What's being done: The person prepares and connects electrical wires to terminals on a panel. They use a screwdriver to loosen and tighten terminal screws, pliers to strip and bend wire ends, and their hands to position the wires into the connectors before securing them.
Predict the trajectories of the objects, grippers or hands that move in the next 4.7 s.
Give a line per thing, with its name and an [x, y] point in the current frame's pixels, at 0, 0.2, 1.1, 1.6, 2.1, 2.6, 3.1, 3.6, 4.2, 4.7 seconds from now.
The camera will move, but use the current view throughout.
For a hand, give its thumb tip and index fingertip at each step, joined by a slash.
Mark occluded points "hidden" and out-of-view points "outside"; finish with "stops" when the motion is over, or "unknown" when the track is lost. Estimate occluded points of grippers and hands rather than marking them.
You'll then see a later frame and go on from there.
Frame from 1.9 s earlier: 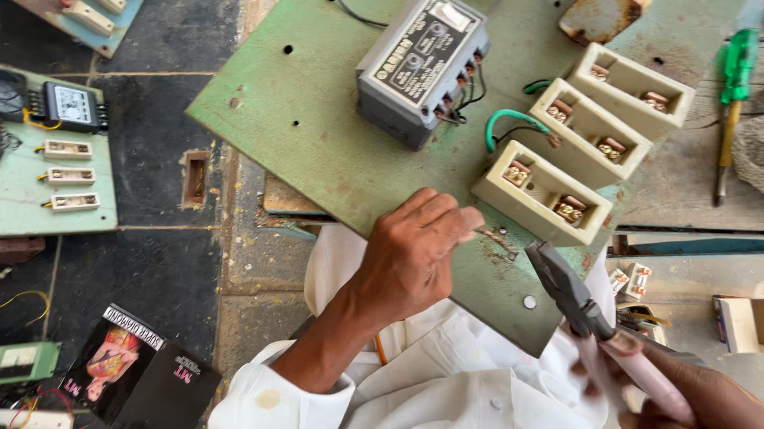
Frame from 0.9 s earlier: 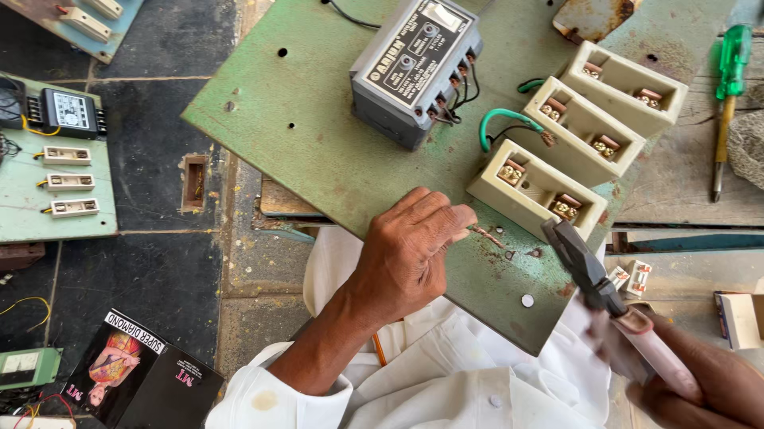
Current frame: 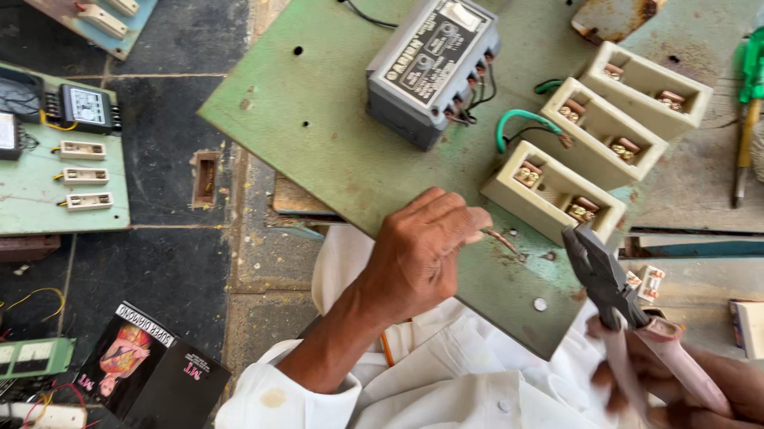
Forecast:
pink-handled pliers: [630, 328] [620, 298] [569, 336] [619, 306] [578, 336] [606, 306] [569, 338] outside [704, 123] [704, 123]
short green wire with copper end: [489, 232] [481, 229] [484, 241] [479, 231] [480, 232] [477, 230] [480, 238] [469, 211] [462, 216] [462, 215]
grey rag: [759, 153] [759, 153] [759, 153] [759, 153] [759, 153] [759, 153] [759, 153] [759, 153] [759, 153] outside
left hand: [456, 233]/[479, 221] [456, 231]/[474, 220] [452, 239]/[478, 227] [453, 234]/[474, 220] [453, 232]/[472, 218] [448, 231]/[469, 220] [450, 235]/[476, 224] [458, 214]/[464, 206] [454, 215]/[459, 210] [454, 216]/[457, 206]
right hand: [622, 396]/[608, 304] [635, 365]/[655, 270] [608, 364]/[603, 288] [644, 375]/[644, 282] [615, 366]/[621, 297] [626, 370]/[631, 282] [596, 365]/[609, 290] [740, 217]/[752, 201] [705, 78]/[754, 48] outside

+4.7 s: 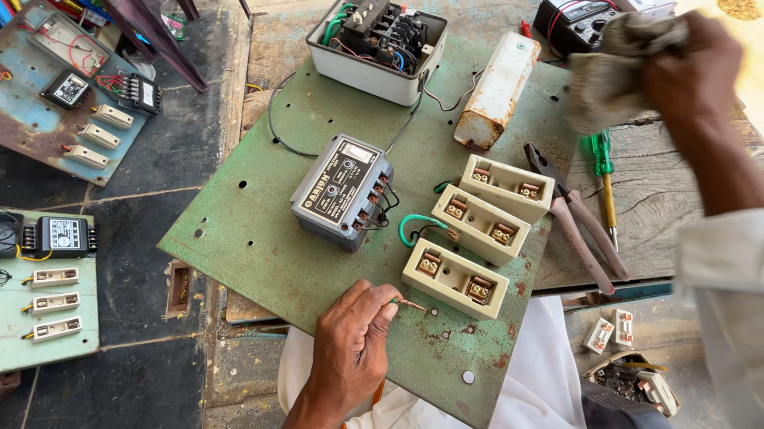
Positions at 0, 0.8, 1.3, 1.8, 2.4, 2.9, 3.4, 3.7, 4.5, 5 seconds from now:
short green wire with copper end: [399, 300] [397, 299] [395, 299] [405, 300] [419, 302] [412, 303] stops
grey rag: [618, 72] [652, 174] stops
wide paintbrush: [700, 121] [702, 123] outside [680, 151] [616, 174] stops
left hand: [391, 302]/[394, 293] [389, 299]/[394, 290] [389, 302]/[392, 291] [397, 302]/[402, 290] [407, 308]/[412, 296] [405, 305]/[409, 300] [405, 299]/[411, 291] [407, 302]/[411, 297] [401, 298]/[405, 294] [406, 300]/[411, 291]
right hand: [665, 53]/[661, 36] [736, 207]/[747, 191] outside [700, 204]/[729, 192] [449, 337]/[455, 297] [433, 308]/[463, 321] [567, 251]/[591, 220] [438, 324]/[437, 295] [452, 294]/[433, 267] [435, 325]/[417, 294]

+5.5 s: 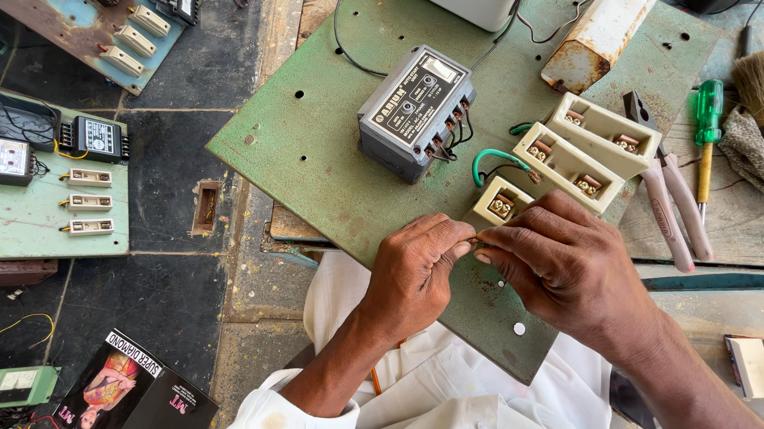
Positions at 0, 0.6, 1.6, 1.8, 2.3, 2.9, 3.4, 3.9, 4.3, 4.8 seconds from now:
pink-handled pliers: [664, 173] hidden [611, 266] [592, 262] [580, 256] [596, 252] [575, 250] [580, 249] [595, 248] [586, 261]
left hand: [460, 246]/[471, 234] [468, 246]/[472, 236] [460, 253]/[464, 242] [465, 255]/[466, 244] [460, 252]/[468, 241] [463, 247]/[463, 241] [465, 231]/[455, 250] [464, 238]/[449, 257] [463, 232]/[454, 249] [466, 236]/[461, 243]
right hand: [485, 263]/[485, 235] [659, 228]/[702, 195] [658, 308]/[650, 223] [622, 287]/[629, 211] [631, 272]/[627, 204] [636, 257]/[630, 208] [615, 254]/[634, 189] [609, 263]/[634, 204] [653, 255]/[642, 200] [636, 291]/[612, 233]

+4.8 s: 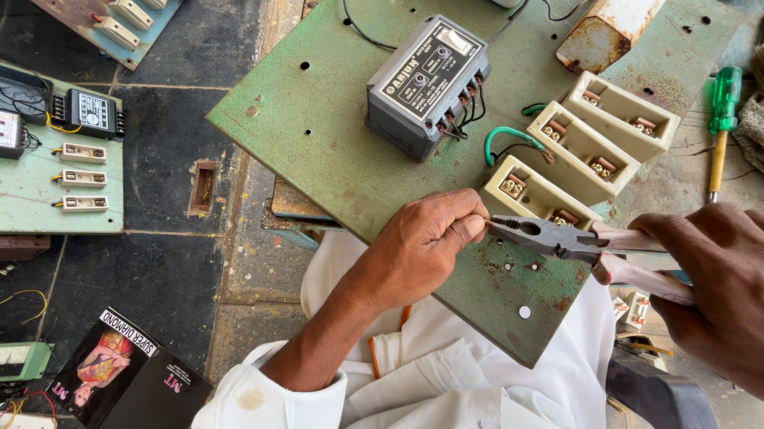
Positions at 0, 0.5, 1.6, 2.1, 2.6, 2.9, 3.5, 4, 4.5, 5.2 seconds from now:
pink-handled pliers: [603, 250] [609, 247] [595, 233] [582, 234] [593, 230] [591, 230] [599, 241] outside outside [761, 152]
short green wire with copper end: [486, 222] [477, 221] [476, 221] [474, 216] [476, 217] [475, 217] [481, 221] [452, 207] [443, 171] [466, 177]
left hand: [478, 222]/[471, 229] [472, 223]/[477, 222] [470, 219]/[472, 239] [468, 218]/[489, 224] [470, 218]/[491, 221] [472, 218]/[491, 224] [472, 221]/[490, 226] [462, 225]/[475, 218] [443, 172]/[449, 157] [455, 181]/[467, 164]
right hand: [652, 282]/[629, 222] [668, 282]/[636, 211] [663, 247]/[675, 185] [622, 258]/[581, 203] [644, 247]/[634, 182] [637, 247]/[641, 189] [632, 262]/[626, 192] [726, 223]/outside [733, 173]/outside [720, 163]/[715, 185]

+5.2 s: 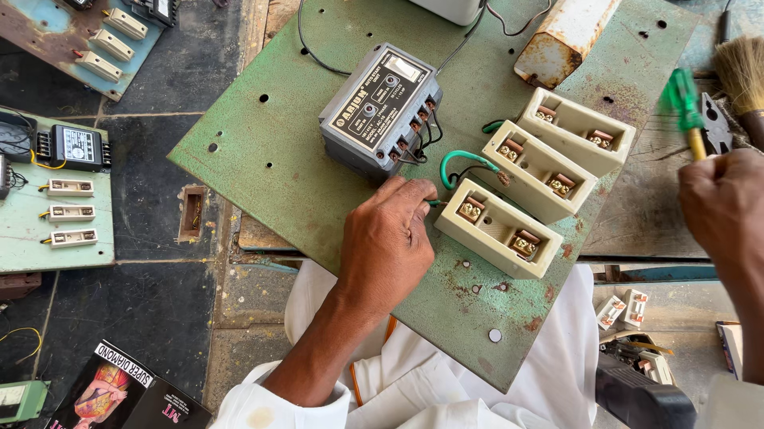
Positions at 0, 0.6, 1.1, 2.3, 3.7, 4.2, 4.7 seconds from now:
short green wire with copper end: [432, 203] [438, 205] [443, 222] [435, 229] hidden hidden hidden
green-handled screwdriver: [694, 131] [610, 227] [555, 254] [558, 269] [554, 147] [556, 160] [531, 172]
cream ceramic fuse holder: [498, 229] [498, 229] [505, 256] [501, 264] stops
left hand: [422, 207]/[432, 190] [417, 216]/[439, 194] [418, 227]/[442, 202] [425, 236]/[435, 223] [490, 226]/[497, 204] [499, 233]/[508, 192] [498, 229]/[498, 207]
right hand: [701, 169]/[699, 190] [548, 275]/[582, 229] [518, 298]/[542, 245] [512, 300]/[545, 250] [510, 180]/[495, 157] [520, 202]/[512, 161] [496, 217]/[491, 185]

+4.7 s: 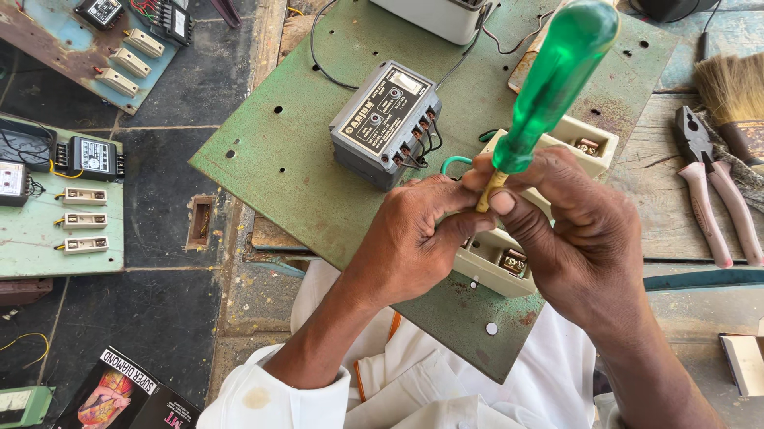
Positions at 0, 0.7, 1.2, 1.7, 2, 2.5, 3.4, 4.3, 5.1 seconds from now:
short green wire with copper end: hidden hidden [449, 216] [446, 217] [439, 224] [413, 223] hidden hidden hidden
green-handled screwdriver: [513, 155] [524, 135] [525, 152] [532, 160] [527, 147] [561, 210] [549, 280] [718, 180] [603, 157]
left hand: [491, 223]/[491, 203] [484, 214]/[486, 196] [491, 220]/[472, 205] [493, 218]/[478, 204] [487, 217]/[487, 188] [416, 231]/[418, 222] [435, 232]/[437, 229] [459, 266]/[457, 206] [456, 266]/[458, 202]
right hand: [488, 207]/[483, 179] [493, 189]/[488, 159] [480, 200]/[483, 166] [482, 199]/[486, 160] [487, 193]/[483, 153] [545, 243]/[550, 216] [506, 302]/[519, 251] [687, 183]/[639, 198] [545, 178]/[519, 187]

